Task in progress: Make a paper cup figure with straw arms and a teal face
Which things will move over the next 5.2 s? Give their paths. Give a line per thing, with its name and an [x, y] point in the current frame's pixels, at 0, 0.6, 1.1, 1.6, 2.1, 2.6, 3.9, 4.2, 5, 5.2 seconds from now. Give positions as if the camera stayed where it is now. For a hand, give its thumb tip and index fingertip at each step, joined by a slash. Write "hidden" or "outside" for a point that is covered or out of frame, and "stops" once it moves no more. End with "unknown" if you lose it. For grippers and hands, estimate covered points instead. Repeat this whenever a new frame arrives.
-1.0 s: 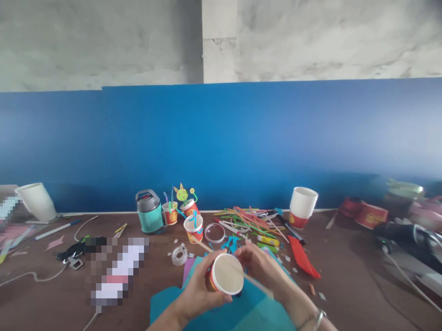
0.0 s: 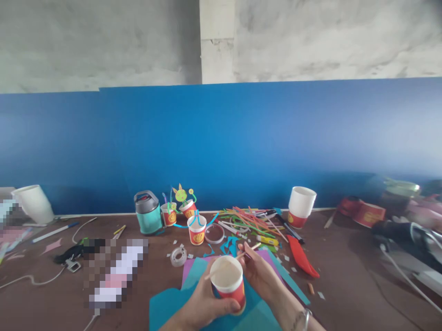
plain red paper cup: [229, 283] [213, 268] [210, 250] [248, 245] [252, 236] [252, 240] stops
wooden stick: [238, 264] [234, 248] [268, 256] [269, 247] [300, 273] stops
round teal paper face: hidden hidden [215, 288] [215, 288] [215, 288] [214, 288] [206, 258] [209, 263] [196, 261] [189, 257]
left hand: [240, 309]/[236, 264] [213, 263]/[216, 247] [202, 249]/[203, 237] [211, 254]/[211, 245] [187, 244]/[190, 244] [183, 264]/[182, 249] [207, 263]/[200, 263] [211, 278]/[209, 247] [205, 261]/[207, 247] [203, 250]/[202, 261]

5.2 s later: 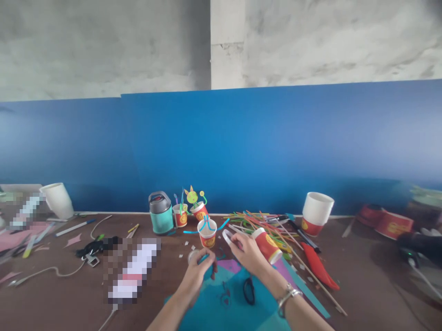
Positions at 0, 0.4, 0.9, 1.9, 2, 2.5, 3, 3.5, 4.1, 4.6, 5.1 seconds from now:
round teal paper face: [203, 259] [207, 263] [201, 257] [205, 264] [201, 259] [203, 260] [211, 270] [210, 268] [206, 262] [206, 263] [209, 267]
thin white tape roll: [229, 239] [227, 247] [218, 256] [221, 258] [220, 257] [221, 258] [231, 252] stops
left hand: [216, 253]/[215, 264] [216, 256]/[218, 241] [209, 250]/[212, 248] [211, 257]/[216, 251] [208, 254]/[212, 250] [210, 254]/[215, 248] [220, 266]/[225, 247] [218, 263]/[223, 246] [218, 260]/[217, 250] [219, 256]/[218, 260] [221, 259]/[220, 266]
right hand: [232, 243]/[231, 248] [228, 249]/[224, 248] [221, 263]/[223, 275] [221, 264]/[227, 275] [223, 262]/[227, 273] [222, 262]/[221, 273] [224, 256]/[232, 274] [223, 257]/[228, 274] [223, 259]/[229, 276] [223, 259]/[226, 276] [225, 261]/[223, 272]

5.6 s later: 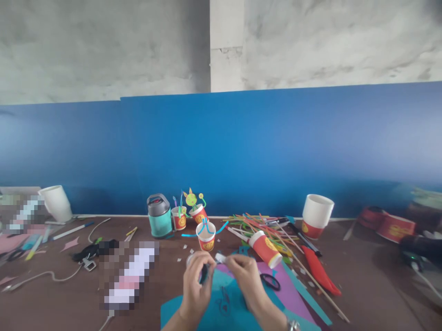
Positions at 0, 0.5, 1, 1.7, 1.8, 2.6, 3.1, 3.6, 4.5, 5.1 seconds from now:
round teal paper face: [204, 273] [200, 261] [191, 230] hidden hidden hidden hidden hidden hidden hidden
thin white tape roll: [233, 262] [235, 259] [239, 256] stops
red paper cup with blue straw arms: [206, 237] [206, 237] [206, 237] [211, 238] [214, 241] [222, 251] [222, 251] [223, 251] [225, 250] [227, 258]
left hand: [210, 260]/[211, 266] [213, 251]/[214, 260] [199, 227]/[198, 218] [205, 228]/[207, 225] [206, 229]/[209, 228] [217, 237]/[217, 243] [218, 237]/[218, 243] [219, 237]/[220, 241] [224, 234]/[225, 236] [227, 244]/[225, 246]
right hand: [228, 255]/[230, 272] [228, 258]/[224, 253] [231, 249]/[230, 255] [225, 230]/[222, 233] [225, 229]/[222, 233] [227, 231]/[226, 237] [227, 232]/[225, 238] [227, 232]/[226, 235] [228, 227]/[229, 236] [230, 240]/[232, 244]

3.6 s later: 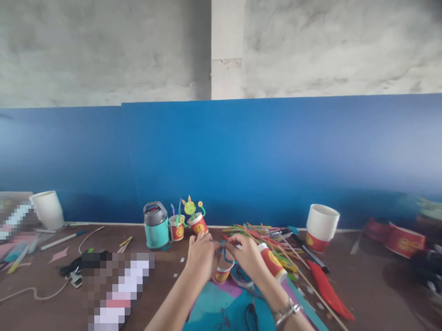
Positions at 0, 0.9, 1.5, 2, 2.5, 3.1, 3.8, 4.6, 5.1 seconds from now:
red paper cup with blue straw arms: [223, 267] [226, 266] [228, 275] [227, 263] [231, 264] [227, 258] [229, 259] [230, 259] [225, 251]
left hand: [219, 250]/[220, 254] [224, 247]/[225, 249] [228, 258]/[226, 261] [222, 249]/[224, 247] [226, 249]/[226, 253] [222, 244]/[222, 248] [223, 247]/[224, 251] [225, 249]/[225, 252] [223, 245]/[225, 245]
right hand: [228, 244]/[227, 248] [228, 239]/[230, 248] [231, 254]/[233, 258] [229, 245]/[228, 243] [231, 243]/[229, 250] [230, 241]/[230, 250] [229, 245]/[228, 260] [232, 248]/[231, 258] [246, 237]/[247, 248]

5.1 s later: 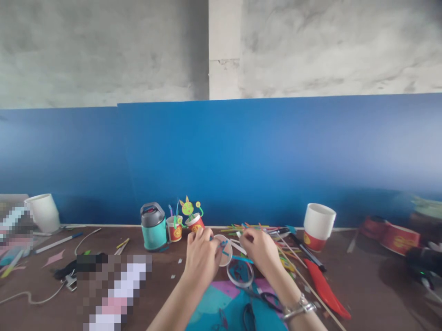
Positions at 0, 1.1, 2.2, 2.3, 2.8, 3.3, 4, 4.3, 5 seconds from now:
round teal paper face: hidden [235, 234] [226, 256] [226, 256] [226, 254] [224, 249] stops
red paper cup with blue straw arms: [222, 251] [243, 278] [230, 282] [231, 283] [231, 282] [231, 279] [232, 284] [231, 290] [228, 283]
left hand: [220, 246]/[223, 246] [240, 271]/[245, 269] [221, 266]/[224, 258] [222, 268]/[223, 256] [225, 264]/[222, 257] [224, 257]/[221, 261] [221, 262]/[223, 254] [218, 265]/[219, 257] [226, 256]/[228, 259]
right hand: [243, 237]/[244, 249] [238, 234]/[242, 243] [236, 250]/[218, 247] [235, 250]/[217, 248] [234, 248]/[217, 245] [236, 249]/[229, 253] [235, 249]/[232, 251] [232, 249]/[228, 251] [234, 252]/[232, 253]

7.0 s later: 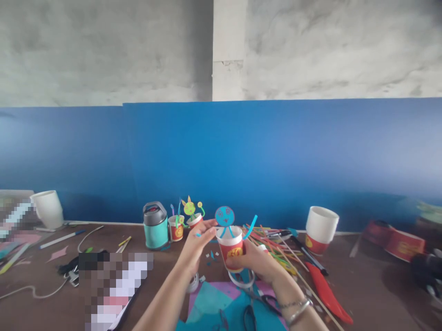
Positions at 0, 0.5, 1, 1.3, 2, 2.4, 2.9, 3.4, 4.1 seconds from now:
round teal paper face: [224, 216] [225, 249] [226, 256] [213, 247] [213, 246] [218, 248] [212, 247] stops
red paper cup with blue straw arms: [231, 248] [230, 288] [230, 300] [216, 283] [215, 278] [218, 280] [213, 277] stops
small teal paper cutout: hidden hidden hidden [225, 323] [225, 323] [225, 319] [229, 308] [233, 283] [240, 292]
left hand: [215, 227]/[216, 222] [235, 262]/[233, 255] [223, 280]/[228, 256] [220, 281]/[212, 249] [214, 274]/[198, 248] [211, 269]/[207, 260] [203, 261]/[198, 257] [214, 297]/[217, 287] [235, 305]/[242, 299]

